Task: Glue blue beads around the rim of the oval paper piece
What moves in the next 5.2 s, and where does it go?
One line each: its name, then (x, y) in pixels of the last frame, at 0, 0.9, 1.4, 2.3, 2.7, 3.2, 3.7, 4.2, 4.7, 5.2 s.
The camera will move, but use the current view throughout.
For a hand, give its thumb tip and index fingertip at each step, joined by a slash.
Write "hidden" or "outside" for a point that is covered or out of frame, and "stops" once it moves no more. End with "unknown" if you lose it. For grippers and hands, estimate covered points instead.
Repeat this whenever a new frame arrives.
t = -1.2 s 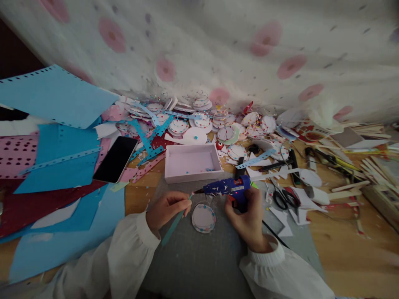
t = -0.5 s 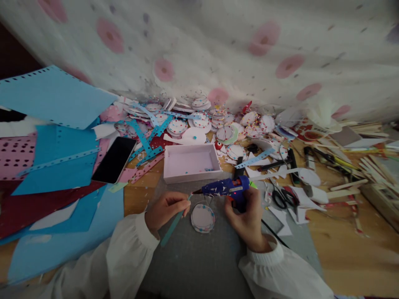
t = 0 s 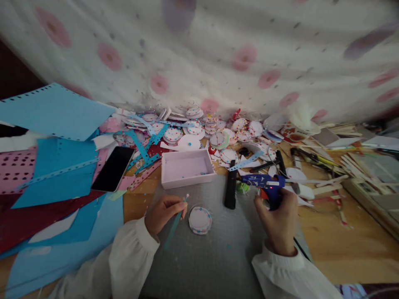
blue hot glue gun: (268, 184) (271, 195) stops
teal tweezers: (175, 226) (211, 237) (243, 192) (221, 192) (218, 193) (219, 191) (220, 191) (218, 193) (237, 187) (248, 184)
oval paper piece with beaded rim: (200, 220) (200, 220) (200, 220) (199, 208) stops
left hand: (186, 203)/(181, 219) (207, 197)/(203, 208) (210, 243)/(197, 201) (196, 218)/(199, 194) (195, 218)/(198, 195) (195, 214)/(197, 194) (194, 215)/(197, 192) (194, 215)/(197, 194) (193, 217)/(198, 187) (184, 202)/(187, 187)
right hand: (256, 193)/(273, 188) (212, 220)/(199, 216) (233, 187)/(234, 191) (213, 192)/(213, 195) (213, 192)/(212, 196) (213, 192)/(214, 193) (214, 191)/(216, 193) (212, 194)/(214, 195) (227, 185)/(227, 186) (236, 182)/(241, 180)

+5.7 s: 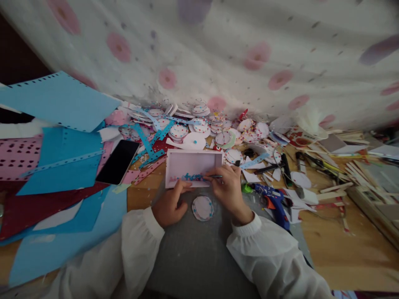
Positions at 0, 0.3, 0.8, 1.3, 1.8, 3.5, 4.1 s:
teal tweezers: (214, 176) (226, 176) (230, 193) (225, 194) (225, 194) (182, 211) (181, 210)
left hand: (182, 203)/(192, 188) (182, 203)/(193, 183) (192, 193)/(196, 191) (193, 195)/(197, 195) (194, 195)/(197, 196) (188, 193)/(186, 204) (188, 195)/(185, 206)
right hand: (208, 175)/(206, 177) (216, 175)/(217, 177) (216, 192)/(219, 193) (213, 194)/(215, 195) (214, 193)/(215, 195) (303, 281)/(297, 260) (270, 206)/(285, 206)

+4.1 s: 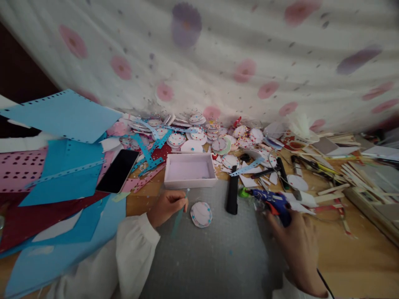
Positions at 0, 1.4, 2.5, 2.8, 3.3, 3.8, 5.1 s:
blue hot glue gun: (276, 202) (226, 187) (266, 197) (277, 199) stops
teal tweezers: (180, 216) (182, 218) (181, 219) (190, 221) (235, 210) (226, 189) (221, 190)
left hand: (187, 201)/(184, 212) (190, 204)/(186, 216) (187, 203)/(186, 215) (192, 198)/(195, 213) (210, 195)/(210, 208) (204, 226)/(200, 201) (202, 224)/(202, 201)
right hand: (269, 210)/(284, 210) (226, 198)/(232, 188) unknown

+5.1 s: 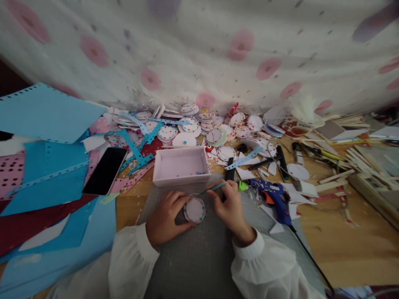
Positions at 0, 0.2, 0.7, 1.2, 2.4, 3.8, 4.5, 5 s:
teal tweezers: (214, 188) (214, 188) (215, 188) (215, 188) (216, 188) (240, 183) (209, 184) (220, 180)
left hand: (195, 224)/(194, 200) (195, 223)/(194, 200) (195, 224)/(193, 200) (195, 224)/(193, 200) (194, 223)/(193, 200) (177, 200)/(176, 183) (176, 204)/(176, 194) (176, 202)/(176, 183)
right hand: (211, 189)/(209, 192) (211, 189)/(209, 191) (210, 190)/(209, 192) (210, 190)/(209, 193) (213, 189)/(210, 193) (234, 185)/(237, 182) (204, 182)/(201, 184) (217, 179)/(218, 180)

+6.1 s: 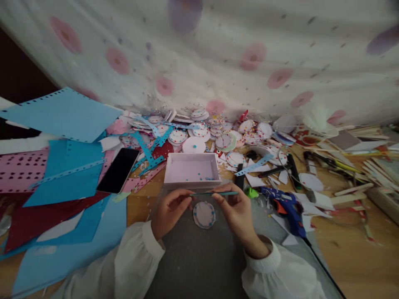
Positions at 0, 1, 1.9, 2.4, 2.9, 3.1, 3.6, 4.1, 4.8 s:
blue hot glue gun: (286, 202) (286, 202) (286, 202) (285, 203) (306, 204) (299, 194) (232, 191) (229, 192) (227, 193)
teal tweezers: (216, 194) (223, 196) (172, 224) stops
left hand: (191, 198)/(194, 195) (192, 197)/(195, 197) (184, 202)/(179, 218) (183, 205)/(178, 219) (183, 206)/(177, 221) (183, 207)/(178, 221) (183, 206)/(180, 220) (184, 207)/(181, 222) (187, 204)/(180, 222)
right hand: (214, 193)/(216, 193) (215, 195)/(216, 197) (269, 200)/(275, 199) (275, 207)/(295, 209) (289, 211)/(306, 213) (276, 200)/(305, 204) (228, 200)/(235, 194) (227, 200)/(232, 195) (227, 200)/(230, 195)

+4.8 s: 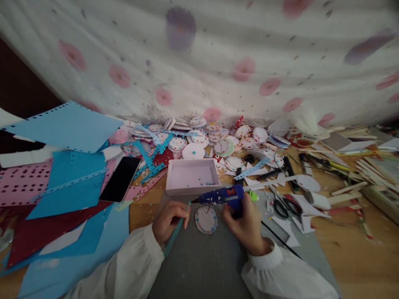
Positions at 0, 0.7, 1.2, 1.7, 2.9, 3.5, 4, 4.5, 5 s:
blue hot glue gun: (228, 197) (288, 202) (288, 205) stops
teal tweezers: (176, 231) (182, 224) (185, 225) (192, 228) (222, 195) (222, 194) (237, 187) (239, 188) (234, 194)
left hand: (189, 210)/(184, 228) (188, 211)/(186, 226) (188, 204)/(190, 216) (194, 206)/(195, 217) (202, 229)/(201, 201) (206, 232)/(202, 202) (206, 237)/(202, 199) (194, 213)/(192, 196) (194, 210)/(192, 200)
right hand: (228, 204)/(231, 199) (279, 208)/(296, 205) (202, 241)/(194, 226) (198, 228)/(190, 226) (219, 197)/(220, 198) (219, 197)/(218, 197) (234, 187)/(237, 186) (232, 189)/(234, 186) (227, 192)/(229, 193)

